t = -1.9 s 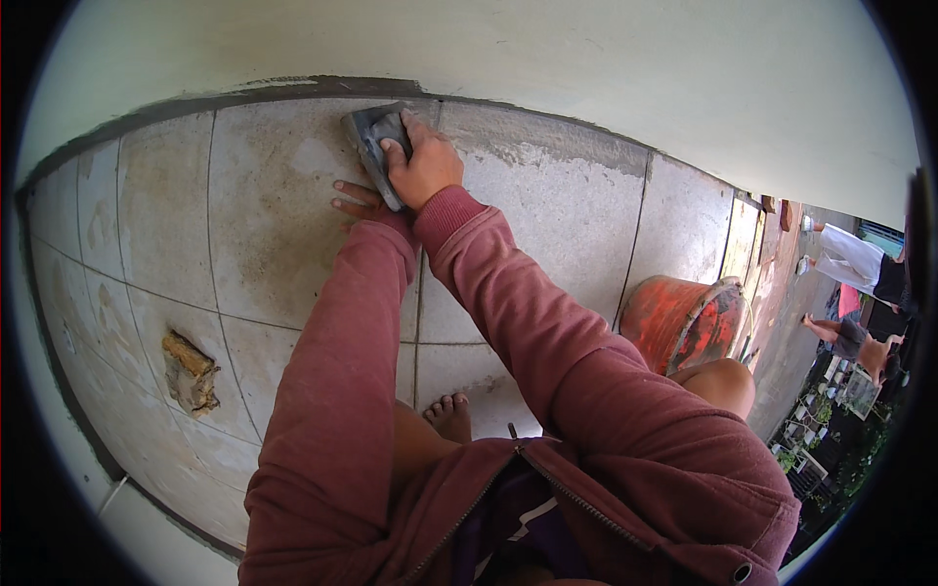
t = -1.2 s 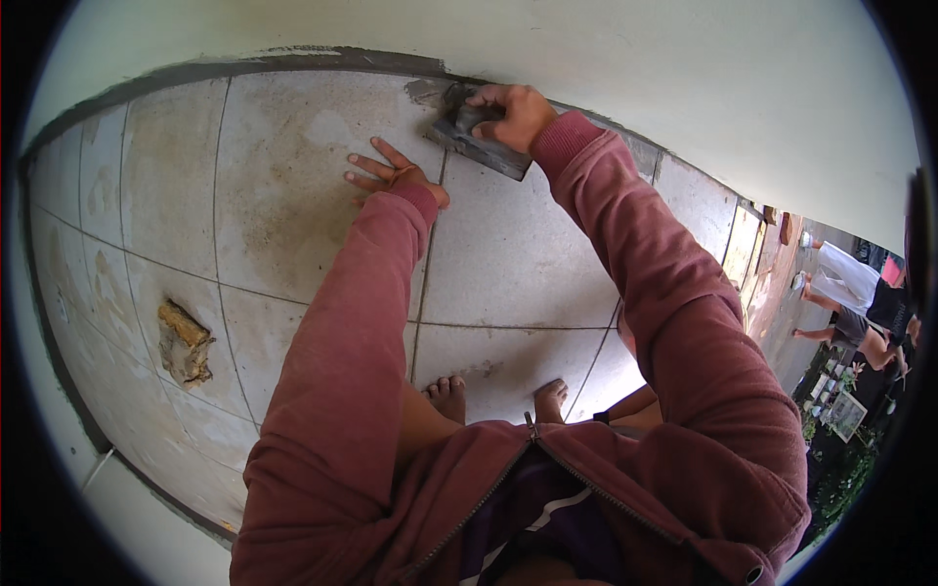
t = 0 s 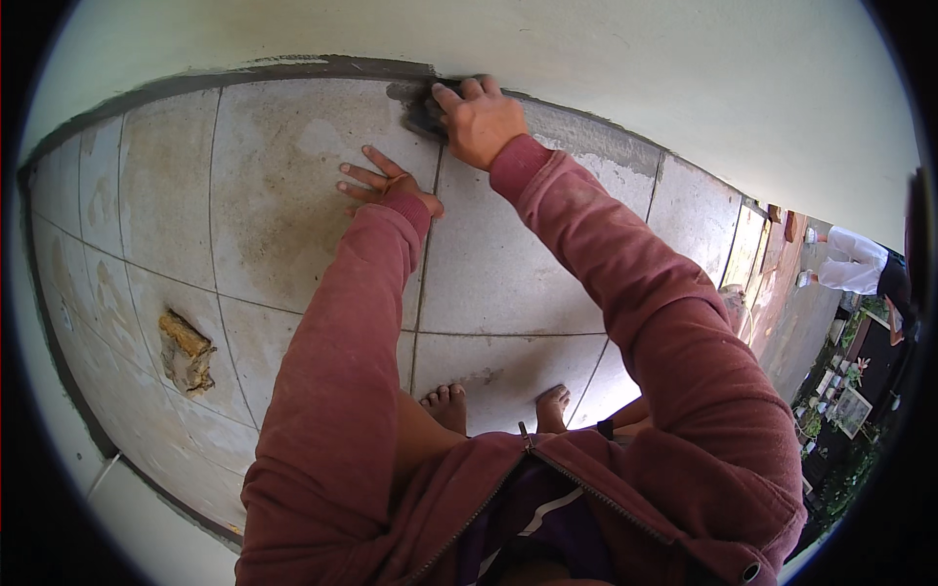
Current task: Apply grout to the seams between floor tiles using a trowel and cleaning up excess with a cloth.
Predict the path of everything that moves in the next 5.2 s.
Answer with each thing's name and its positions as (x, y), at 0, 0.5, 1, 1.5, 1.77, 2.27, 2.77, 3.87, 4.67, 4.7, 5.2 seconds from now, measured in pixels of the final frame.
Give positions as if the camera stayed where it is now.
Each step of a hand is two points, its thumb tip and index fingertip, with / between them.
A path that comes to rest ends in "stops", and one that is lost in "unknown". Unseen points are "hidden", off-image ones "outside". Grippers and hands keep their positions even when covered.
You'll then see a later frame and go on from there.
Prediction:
dark gray grout float trowel: (437, 117) (674, 199) (495, 145) (637, 185) (666, 194) (517, 138) (545, 271) (692, 343) (715, 371) (701, 354) (582, 141)
orange grout bucket: (730, 305) (730, 305) (730, 305) (730, 305) (730, 305) (730, 305) (730, 305) (661, 328) (741, 341) stops
left hand: (439, 209)/(365, 149) (433, 206)/(356, 149) (431, 207)/(357, 144) (419, 204)/(351, 145) (424, 209)/(354, 146) (425, 209)/(353, 147) (443, 201)/(367, 146) (499, 174)/(500, 141) (545, 229)/(567, 207) (546, 248)/(566, 231) (507, 291)/(526, 285)
right hand: (458, 121)/(449, 88) (682, 190)/(688, 174) (521, 143)/(534, 122) (644, 188)/(656, 170) (670, 190)/(684, 176) (526, 140)/(550, 114) (566, 258)/(545, 213) (704, 348)/(700, 347) (736, 378)/(729, 362) (718, 362)/(714, 346) (573, 159)/(596, 142)

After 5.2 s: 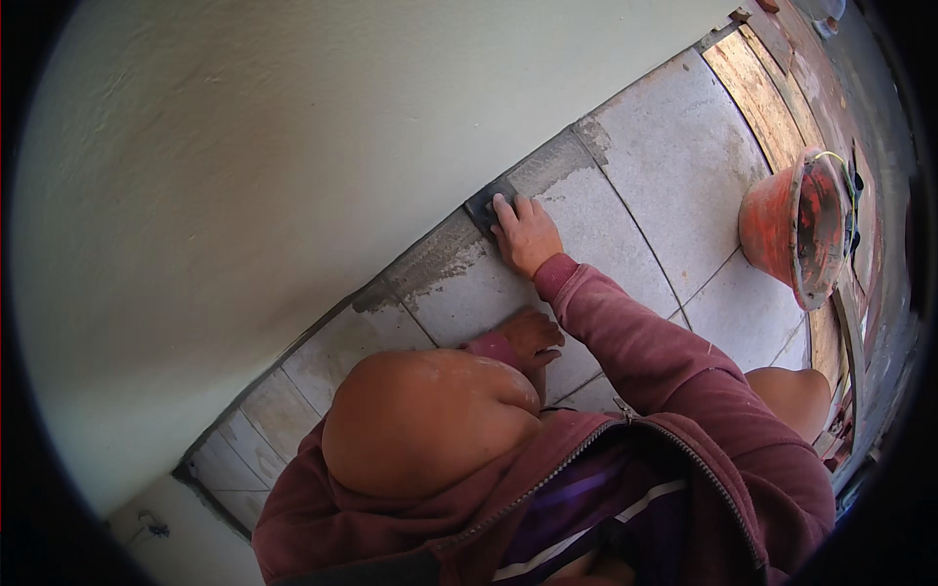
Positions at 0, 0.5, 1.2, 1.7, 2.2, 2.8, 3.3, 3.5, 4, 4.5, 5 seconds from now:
dark gray grout float trowel: (494, 209) (491, 212) (830, 161) (865, 297) (785, 276) (811, 322) (777, 339) (782, 332) (607, 202) (588, 217) (586, 193)
orange grout bucket: (794, 227) (794, 227) (794, 227) (811, 231) (796, 218) (801, 246) (797, 235) (776, 172) (750, 166) (739, 153) (742, 166)
left hand: (553, 356)/(563, 341) (552, 357)/(551, 348) (572, 322)/(574, 311) (773, 194)/(763, 201) (741, 179)/(740, 176) (758, 213)/(760, 203) (755, 203)/(755, 195) (740, 121)/(732, 121) (768, 69)/(764, 77) (751, 72)/(734, 75) (760, 78)/(747, 80)
right hand: (503, 229)/(503, 197) (502, 229)/(499, 196) (844, 174)/(842, 168) (874, 290)/(873, 279) (787, 296)/(805, 266) (819, 326)/(826, 308) (786, 334)/(779, 326) (787, 324)/(771, 312) (614, 218)/(627, 187) (592, 213)/(601, 181) (586, 195)/(591, 173)

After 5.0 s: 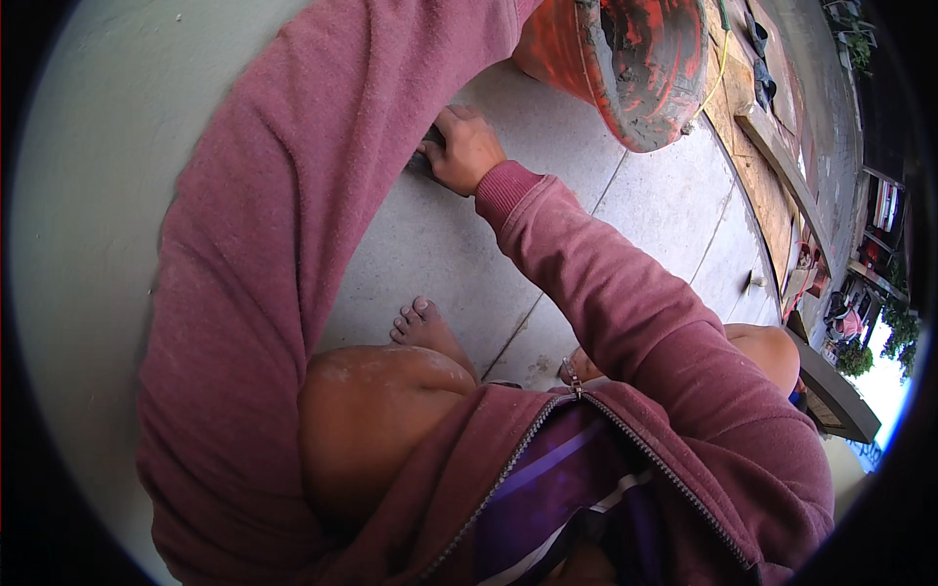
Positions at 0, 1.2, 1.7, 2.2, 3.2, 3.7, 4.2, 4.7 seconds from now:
dark gray grout float trowel: (424, 152) hidden (455, 129) (507, 176) (417, 89) (391, 82) (389, 81) (501, 133)
orange grout bucket: (616, 62) (630, 72) (618, 84) (609, 81) (640, 105) (653, 116) (653, 118) (637, 105)
right hand: (425, 155)/(422, 126) (414, 105)/(407, 91) (473, 121)/(470, 104) (512, 168)/(508, 144) (433, 86)/(435, 73) (401, 84)/(396, 66) (402, 71)/(403, 46) (472, 134)/(472, 125)

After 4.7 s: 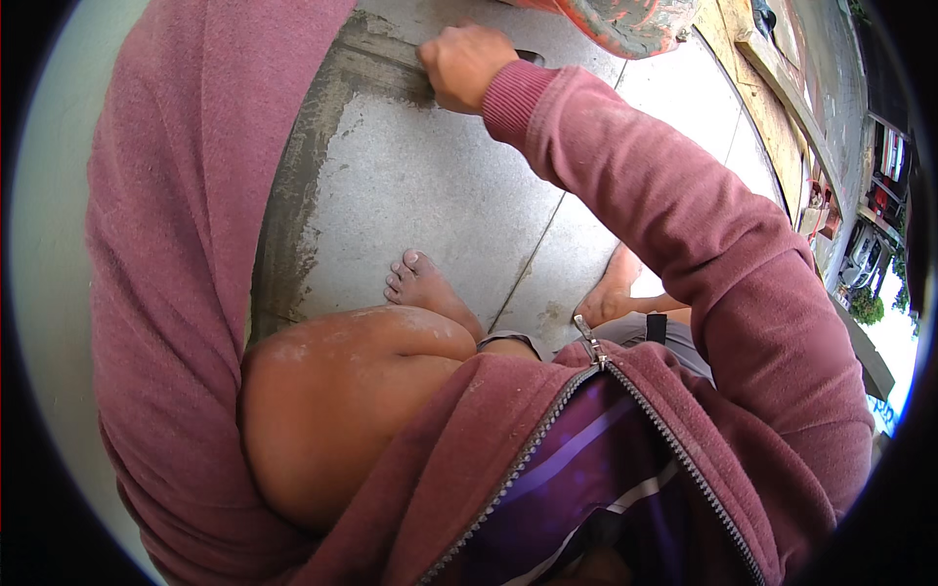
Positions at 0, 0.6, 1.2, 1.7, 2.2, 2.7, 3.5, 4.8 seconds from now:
dark gray grout float trowel: (476, 67) (646, 45) (674, 72) (716, 149) (710, 126) (583, 118) (589, 123) (638, 119)
orange grout bucket: (623, 21) outside outside (688, 14) (664, 16) (650, 40) (640, 4) outside
right hand: (444, 73)/(443, 64) (656, 50)/(683, 19) (675, 88)/(698, 50) (721, 151)/(736, 136) (731, 113)/(718, 100) (603, 91)/(604, 92) (625, 107)/(606, 99) (659, 98)/(653, 79)

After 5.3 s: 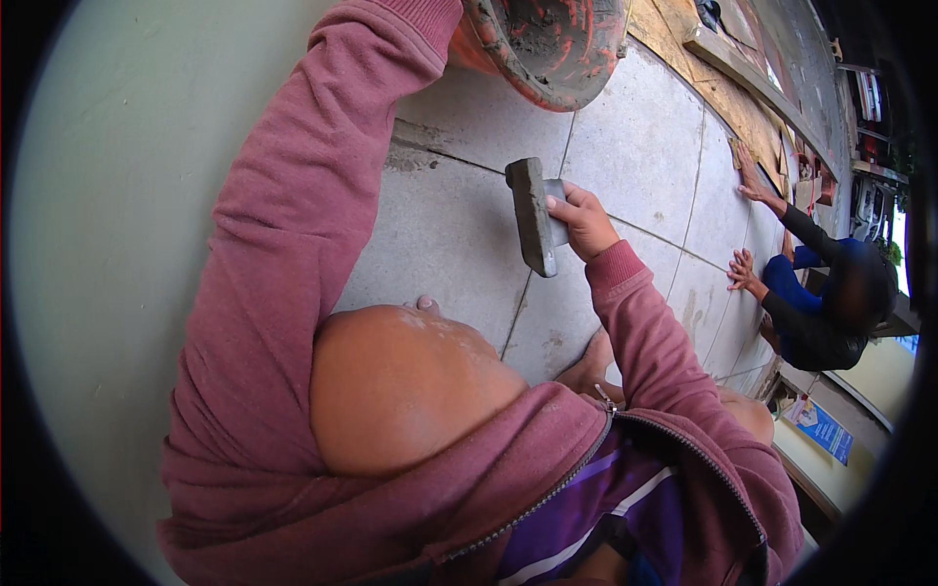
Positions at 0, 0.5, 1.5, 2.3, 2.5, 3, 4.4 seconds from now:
dark gray grout float trowel: (535, 215) (472, 179) (472, 170) (590, 150) (563, 200) (505, 189) (438, 163)
orange grout bucket: (539, 38) (552, 53) (545, 57) (545, 53) (541, 49) (544, 59) (547, 63)
right hand: (548, 196)/(537, 185) (473, 188)/(472, 150) (480, 173)/(468, 152) (598, 121)/(574, 124) (572, 175)/(555, 175) (505, 199)/(509, 163) (450, 172)/(437, 131)

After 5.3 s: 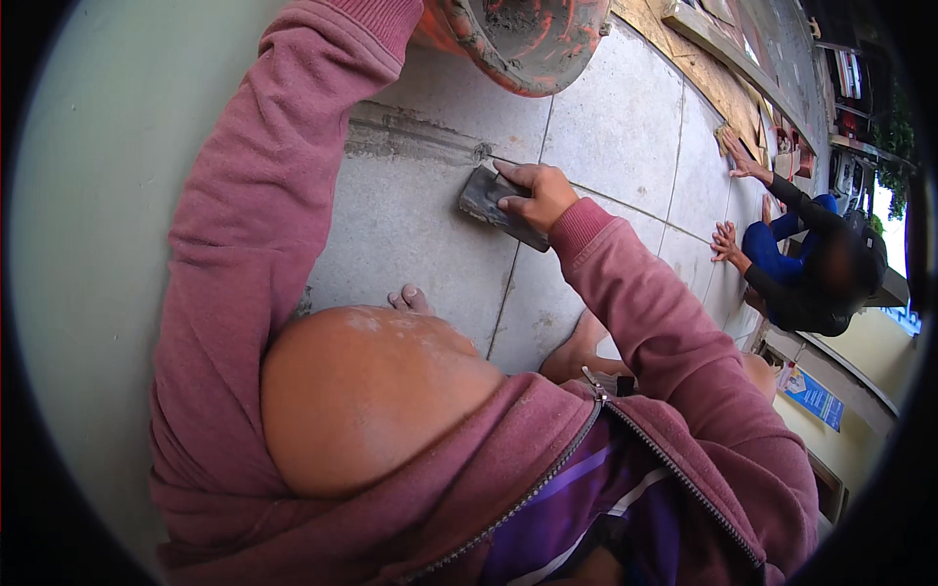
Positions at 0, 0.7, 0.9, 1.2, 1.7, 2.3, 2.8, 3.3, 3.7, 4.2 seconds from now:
dark gray grout float trowel: (500, 204) (473, 207) (492, 206) (485, 215) (436, 214) (489, 183) (574, 84) (493, 66) (561, 198) (523, 201)
right hand: (509, 186)/(506, 145) (487, 207)/(479, 163) (503, 195)/(492, 153) (502, 194)/(501, 162) (452, 200)/(458, 164) (490, 173)/(507, 147) (586, 55)/(564, 48) (504, 59)/(484, 57) (568, 190)/(568, 173) (532, 199)/(534, 171)

